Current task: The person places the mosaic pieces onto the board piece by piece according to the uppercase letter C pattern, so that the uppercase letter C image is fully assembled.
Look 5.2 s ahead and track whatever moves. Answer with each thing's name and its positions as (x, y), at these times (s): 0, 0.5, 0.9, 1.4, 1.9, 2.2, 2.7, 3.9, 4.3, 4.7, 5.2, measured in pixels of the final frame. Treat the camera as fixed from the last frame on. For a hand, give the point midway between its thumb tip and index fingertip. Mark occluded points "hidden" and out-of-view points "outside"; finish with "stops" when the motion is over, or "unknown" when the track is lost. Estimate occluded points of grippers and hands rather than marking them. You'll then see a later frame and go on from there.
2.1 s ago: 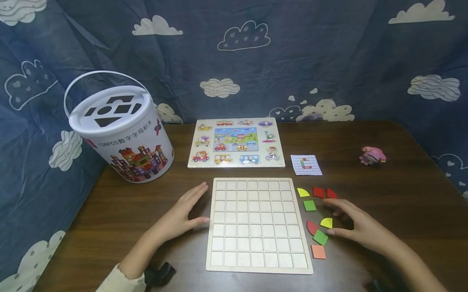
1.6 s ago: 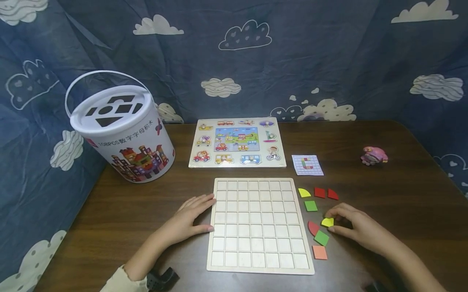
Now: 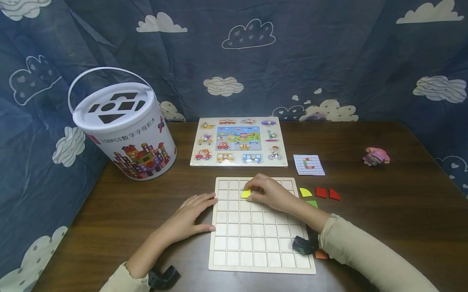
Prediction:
red square tile: (321, 192) (321, 192) (321, 192) (321, 192) (321, 192) (321, 192) (319, 188) (257, 187) (257, 195) stops
right hand: (252, 194) (251, 195) (253, 193) (282, 181) (316, 187) (321, 190) (321, 189) (262, 188) (262, 194) (261, 195) (272, 188)

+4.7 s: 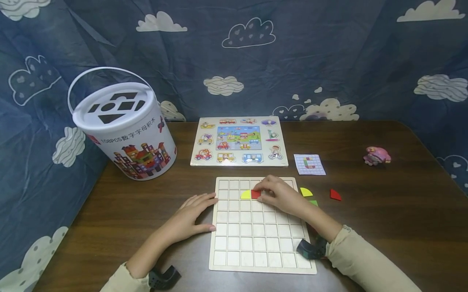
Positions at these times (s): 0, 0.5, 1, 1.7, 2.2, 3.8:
yellow quarter-circle tile: (306, 192) (306, 192) (306, 192) (304, 190) (294, 179) (267, 195)
right hand: (262, 194) (272, 188) (303, 189) (307, 189) (296, 181) (281, 188)

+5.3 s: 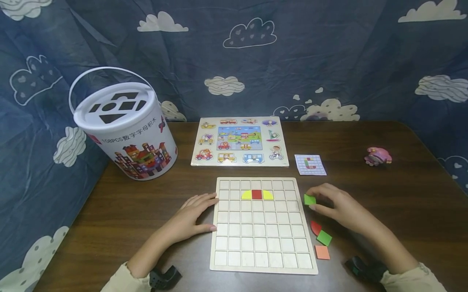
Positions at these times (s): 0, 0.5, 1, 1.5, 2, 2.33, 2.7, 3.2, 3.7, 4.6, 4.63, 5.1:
green square tile: (310, 200) (285, 187) (251, 196) (250, 205) stops
green square tile: (324, 238) (324, 238) (324, 238) (324, 238) (324, 238) (324, 238) (324, 238) (324, 238) (327, 234) (318, 227) (316, 226) (279, 221)
right hand: (313, 200) (289, 188) (257, 196) (255, 206) (253, 206) (259, 202) (289, 199) (319, 219) (322, 229) (323, 226) (321, 226) (286, 223)

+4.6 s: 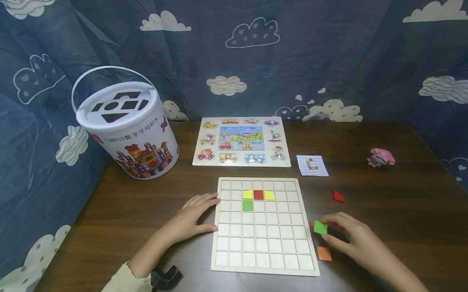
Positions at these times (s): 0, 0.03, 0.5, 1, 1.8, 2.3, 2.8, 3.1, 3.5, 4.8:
green square tile: (320, 228) (318, 227) (281, 222) (254, 223) (248, 217) stops
red quarter-circle tile: (312, 225) (312, 225) (312, 225) (312, 225) (312, 225) (312, 225) (312, 225) (316, 226) (318, 223) (249, 229)
right hand: (325, 228) (323, 227) (288, 224) (260, 223) (256, 217) (283, 212) (315, 222) (319, 227) (321, 225) (255, 229)

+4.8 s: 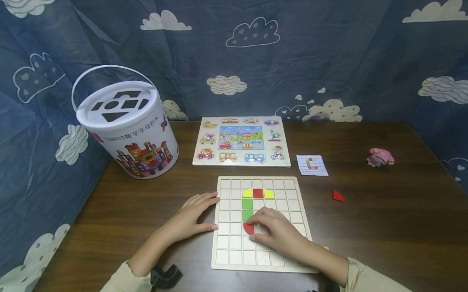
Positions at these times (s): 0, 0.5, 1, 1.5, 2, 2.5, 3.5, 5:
orange square tile: (326, 248) (326, 248) (326, 248) (326, 248) (323, 253) (318, 237) (263, 229) (261, 229)
right hand: (255, 229) (255, 227) (271, 227) (314, 238) (324, 250) (320, 238) (268, 229) (336, 196)

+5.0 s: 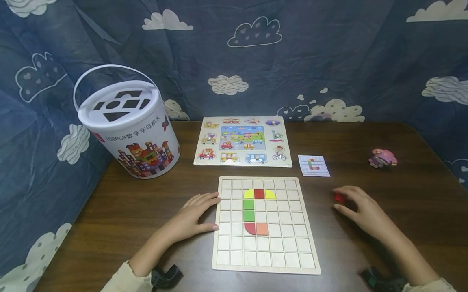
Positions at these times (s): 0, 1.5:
red quarter-circle tile: (339, 198) (315, 203)
right hand: (338, 197) (319, 203)

